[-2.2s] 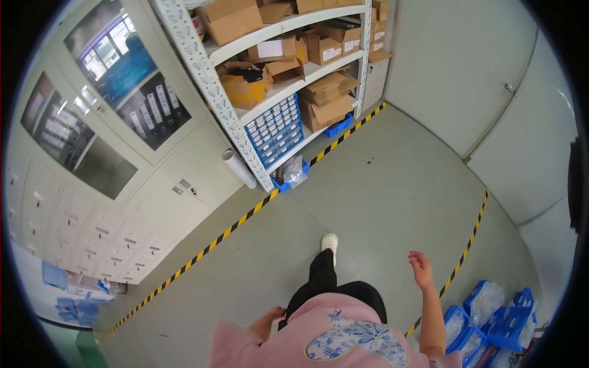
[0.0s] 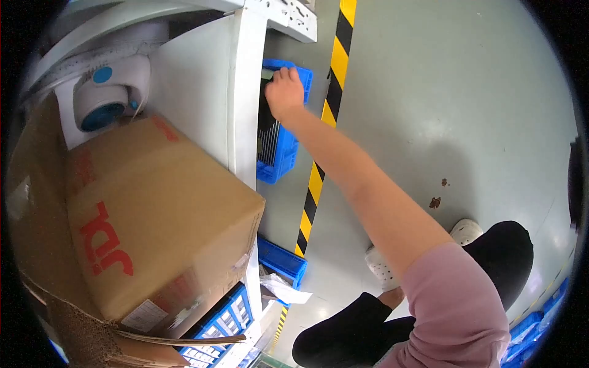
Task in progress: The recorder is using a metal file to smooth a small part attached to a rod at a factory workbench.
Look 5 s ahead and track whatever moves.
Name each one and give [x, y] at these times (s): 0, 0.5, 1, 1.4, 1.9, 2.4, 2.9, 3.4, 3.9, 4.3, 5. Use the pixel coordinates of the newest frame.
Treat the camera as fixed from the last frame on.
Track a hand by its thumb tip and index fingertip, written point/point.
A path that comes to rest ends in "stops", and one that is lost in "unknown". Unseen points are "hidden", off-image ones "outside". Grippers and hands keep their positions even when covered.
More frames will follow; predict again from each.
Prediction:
dark grey cloth: [268, 99] [307, 81] [407, 103] hidden hidden outside outside outside outside outside outside
right hand: [274, 96]/[274, 91] [351, 67]/[342, 62] [442, 55]/[429, 54] unknown

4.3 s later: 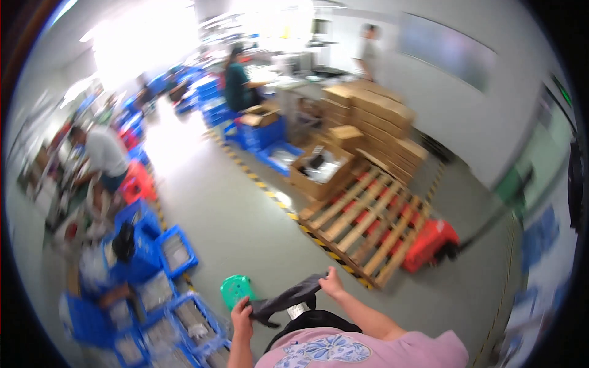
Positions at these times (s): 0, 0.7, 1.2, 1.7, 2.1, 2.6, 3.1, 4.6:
dark grey cloth: [287, 298] [228, 182] [205, 142] [185, 106] [174, 106] [175, 103] [154, 102] [113, 129]
left hand: [251, 306]/[248, 294] [202, 207]/[200, 206] [186, 154]/[185, 155] [164, 117]/[163, 118] [162, 116]/[161, 115] [163, 112]/[163, 112] [147, 112]/[147, 112] [117, 131]/[111, 132]
right hand: [319, 278]/[328, 266] [244, 161]/[237, 157] [226, 125]/[223, 125] [197, 94]/[197, 94] [187, 95]/[187, 95] [184, 94]/[184, 94] [158, 93]/[158, 93] [115, 126]/[112, 126]

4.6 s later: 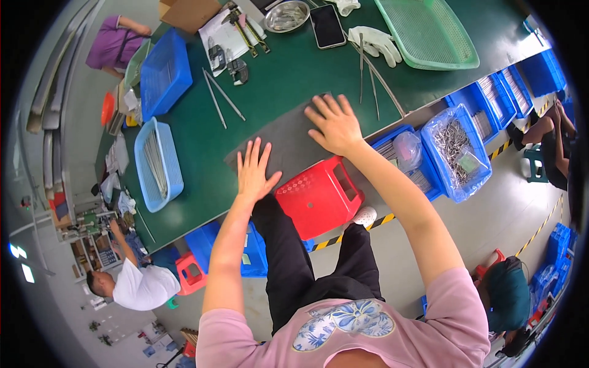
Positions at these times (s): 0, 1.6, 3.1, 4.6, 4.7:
dark grey cloth: [287, 143] [297, 134] [314, 129] stops
metal rod with small collar: [225, 95] [225, 95] [280, 146] [284, 149] [284, 150]
flat metal file: [375, 92] [375, 92] [373, 88] [324, 160] [322, 158]
left hand: [276, 172]/[265, 145] [283, 173]/[283, 155] [297, 165]/[299, 164] [309, 161]/[314, 157] [310, 160]/[314, 155]
right hand: [314, 133]/[311, 107] [352, 128]/[366, 129] [377, 83]/[385, 82] [313, 187]/[315, 180] [313, 185]/[315, 179]

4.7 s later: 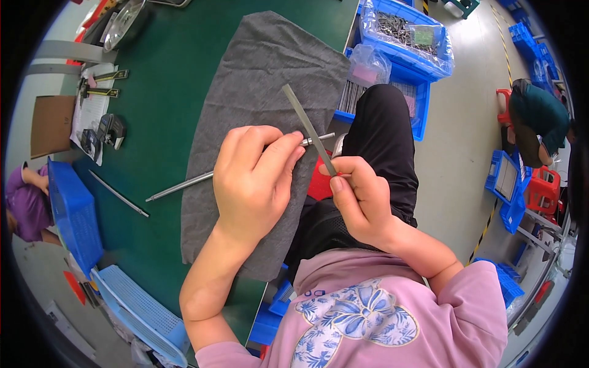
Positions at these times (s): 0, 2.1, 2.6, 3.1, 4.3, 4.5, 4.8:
metal rod with small collar: [241, 167] [249, 172] [251, 172] [255, 171] [259, 180] stops
flat metal file: [310, 130] [303, 122] [300, 120] [303, 127] [317, 135] [315, 136] [313, 127]
left hand: [295, 151]/[297, 135] [299, 143]/[296, 140] [298, 142]/[294, 142] [296, 141]/[295, 141] [302, 151]/[301, 145] [303, 151]/[302, 147] [305, 151]/[303, 151]
right hand: [331, 182]/[326, 170] [326, 173]/[323, 166] [329, 173]/[322, 164] [331, 171]/[325, 166] [343, 192]/[331, 153] [344, 191]/[329, 154] [338, 191]/[325, 153]

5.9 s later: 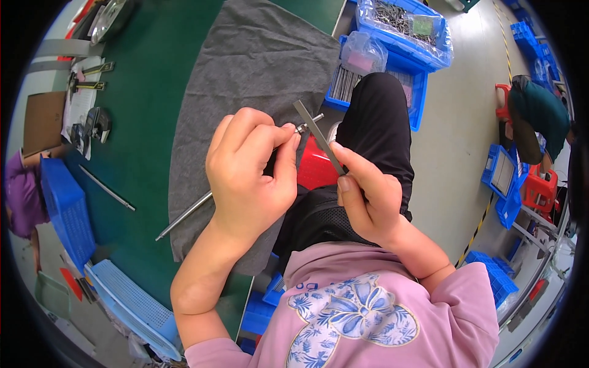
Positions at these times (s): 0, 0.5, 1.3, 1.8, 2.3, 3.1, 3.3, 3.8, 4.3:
flat metal file: [321, 140] [317, 139] [319, 139] [322, 144] [322, 142] [321, 144] [309, 129] [305, 129] [301, 121]
right hand: [340, 179]/[334, 149] [339, 169]/[322, 159] [339, 168]/[328, 160] [347, 172]/[335, 164] [349, 173]/[337, 167] [347, 176]/[337, 169] [339, 165]/[329, 158] [324, 170]/[322, 157] [319, 164]/[317, 150]

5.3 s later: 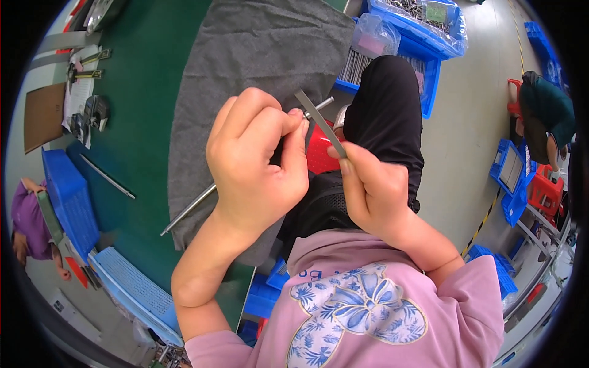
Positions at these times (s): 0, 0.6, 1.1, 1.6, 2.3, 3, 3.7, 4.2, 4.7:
flat metal file: [323, 126] [312, 111] [350, 89] [366, 62] [329, 124] [330, 114] [326, 102] [325, 104] [348, 104]
left hand: [296, 125]/[290, 130] [294, 122]/[287, 129] [289, 123]/[282, 127] [292, 128]/[286, 131] [303, 137]/[298, 135] [309, 131]/[302, 135] [309, 131]/[302, 136] [308, 131]/[300, 135] [305, 128]/[299, 135]
right hand: [333, 157]/[336, 146] [327, 149]/[326, 135] [345, 133]/[344, 127] [328, 98]/[341, 89] [348, 155]/[339, 154] [348, 152]/[342, 149] [345, 142]/[339, 139] [341, 142]/[340, 141] [363, 146]/[356, 149]

